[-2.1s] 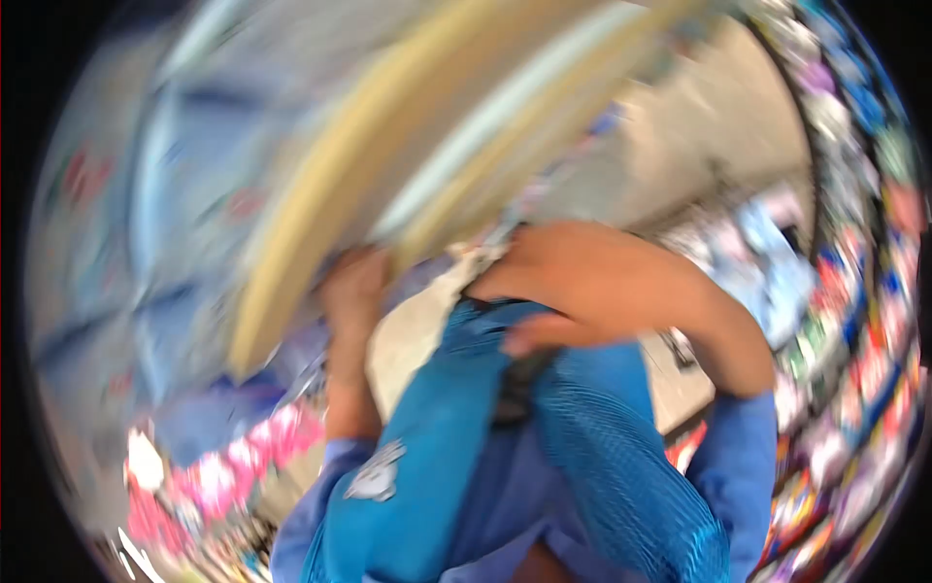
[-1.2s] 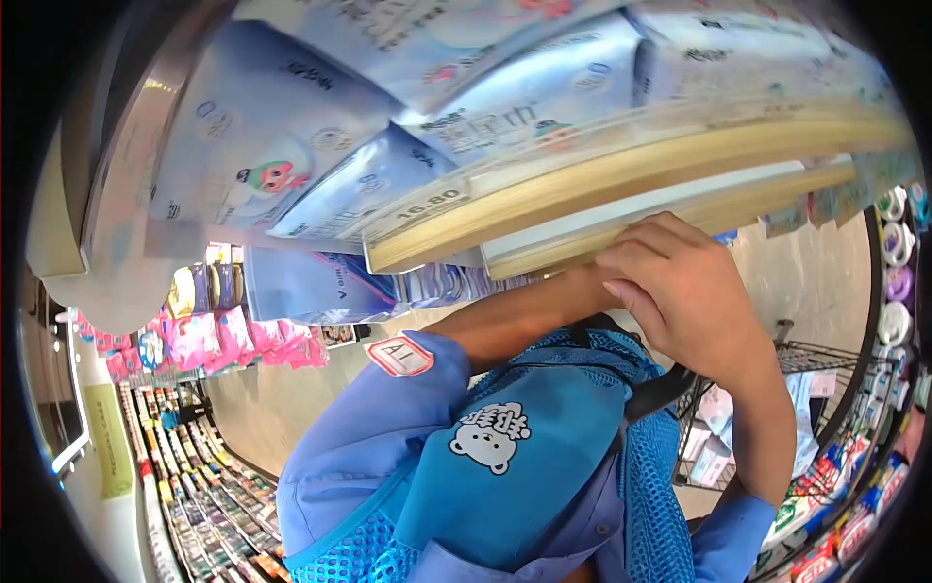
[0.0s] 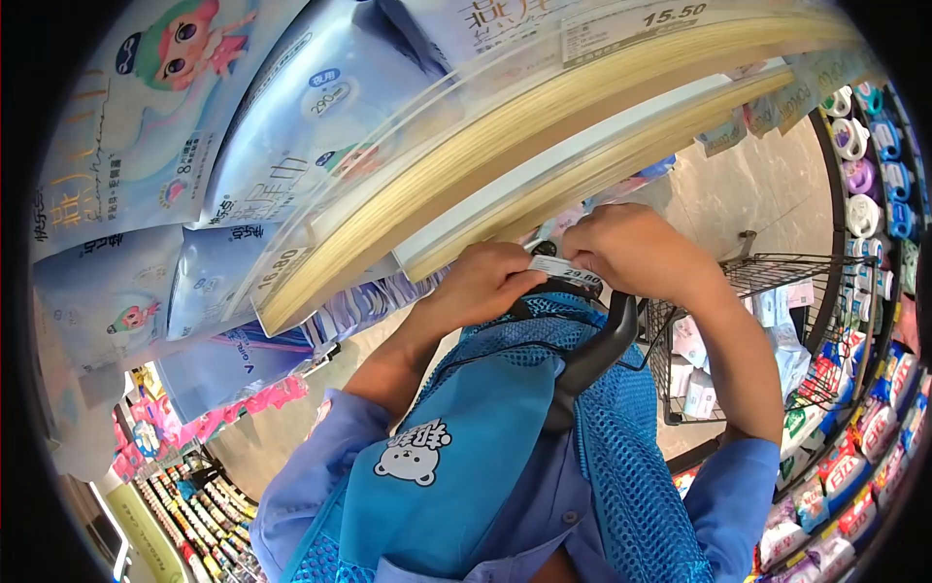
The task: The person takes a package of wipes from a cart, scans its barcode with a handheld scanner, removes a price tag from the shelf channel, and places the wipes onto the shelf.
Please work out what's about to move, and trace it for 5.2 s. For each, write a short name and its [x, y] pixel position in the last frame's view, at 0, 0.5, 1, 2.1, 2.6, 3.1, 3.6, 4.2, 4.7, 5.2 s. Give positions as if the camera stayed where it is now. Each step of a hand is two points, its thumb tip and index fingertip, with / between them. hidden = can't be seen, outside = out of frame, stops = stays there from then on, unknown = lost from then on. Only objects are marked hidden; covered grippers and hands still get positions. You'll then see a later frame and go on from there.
white 29.80 price tag: [565, 271] [525, 247] [461, 221] [420, 259] [422, 260] hidden hidden hidden hidden hidden
left hand: [535, 281]/[526, 278] [481, 268]/[487, 263] [440, 286]/[438, 254] [427, 284]/[425, 256] [427, 286]/[427, 268] [427, 290]/[427, 255] [428, 288]/[428, 256] [424, 284]/[428, 260] [411, 270]/[412, 245] [418, 266]/[417, 244]
right hand: [584, 268]/[581, 252] [551, 248]/[552, 241] [488, 218]/[493, 206] [454, 240]/[459, 234] [470, 226]/[467, 219] [452, 242]/[453, 228] [441, 245]/[438, 217] [479, 223]/[482, 224] [473, 224]/[479, 220] [503, 198]/[499, 191]

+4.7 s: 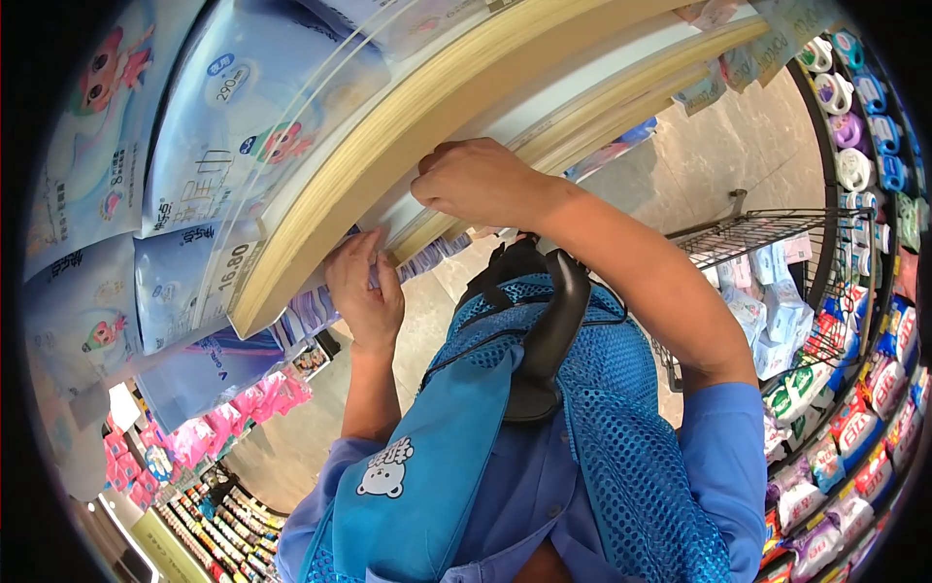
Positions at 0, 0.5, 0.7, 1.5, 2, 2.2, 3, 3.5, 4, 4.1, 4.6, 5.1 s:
light blue wipes package: hidden hidden hidden [798, 353] [743, 322] [740, 324] [812, 231] [791, 222] [787, 224] [786, 225] [754, 247] [807, 290]
left hand: [380, 258]/[377, 232] [388, 253]/[384, 230] [399, 248]/[395, 228] [469, 222]/[466, 189] [501, 232]/[505, 200] [513, 226]/[519, 196] [740, 244]/[718, 121] [716, 189]/[698, 119] [679, 133]/[699, 141] [674, 129]/[697, 143] [632, 111]/[688, 143] [693, 233]/[710, 143]
right hand: [437, 202]/[444, 198] [458, 169]/[455, 163] [535, 215]/[520, 198] [620, 353]/[609, 322] [749, 323]/[769, 335] [741, 330]/[743, 330] [784, 283]/[785, 213] [783, 282]/[758, 209] [771, 277]/[759, 221] [772, 279]/[760, 224] [733, 310]/[752, 272] [722, 353]/[774, 248]

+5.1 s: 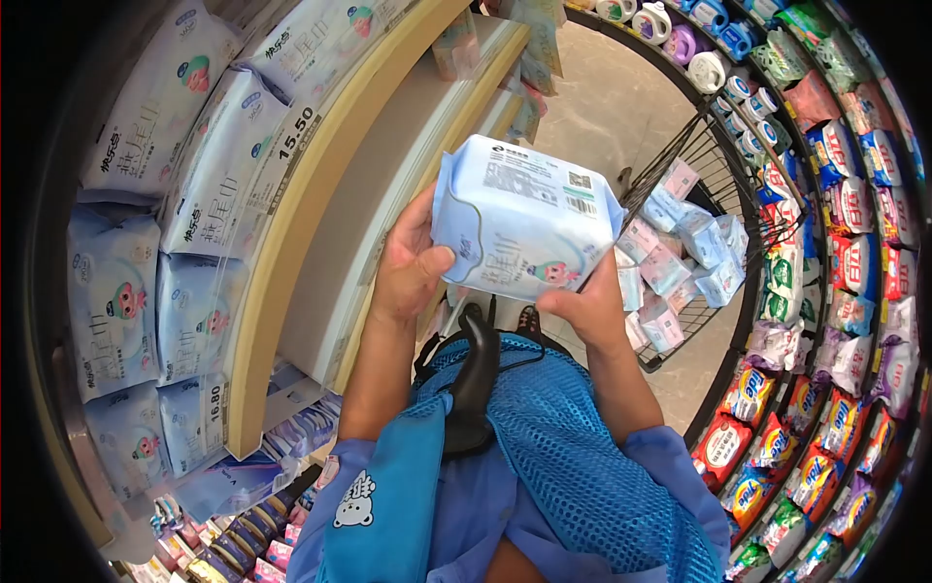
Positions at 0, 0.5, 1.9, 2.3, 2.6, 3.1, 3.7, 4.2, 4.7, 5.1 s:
light blue wipes package: [526, 219] [538, 211] [529, 195] [547, 181] [521, 190] [437, 209] [332, 240] [307, 255] [314, 271] [332, 292]
left hand: [444, 251]/[455, 180] [466, 252]/[458, 182] [447, 222]/[462, 171] [481, 236]/[458, 169] [496, 252]/[451, 183] [402, 240]/[403, 207] [278, 284]/[281, 254] [269, 296]/[248, 253] [297, 310]/[265, 258] [319, 320]/[280, 285]
right hand: [542, 309]/[570, 204] [532, 280]/[579, 208] [533, 251]/[584, 179] [557, 243]/[571, 185] [550, 237]/[535, 202] [495, 353]/[485, 278] [504, 378]/[479, 339] [515, 378]/[484, 339] [526, 372]/[490, 333] [522, 378]/[489, 341]

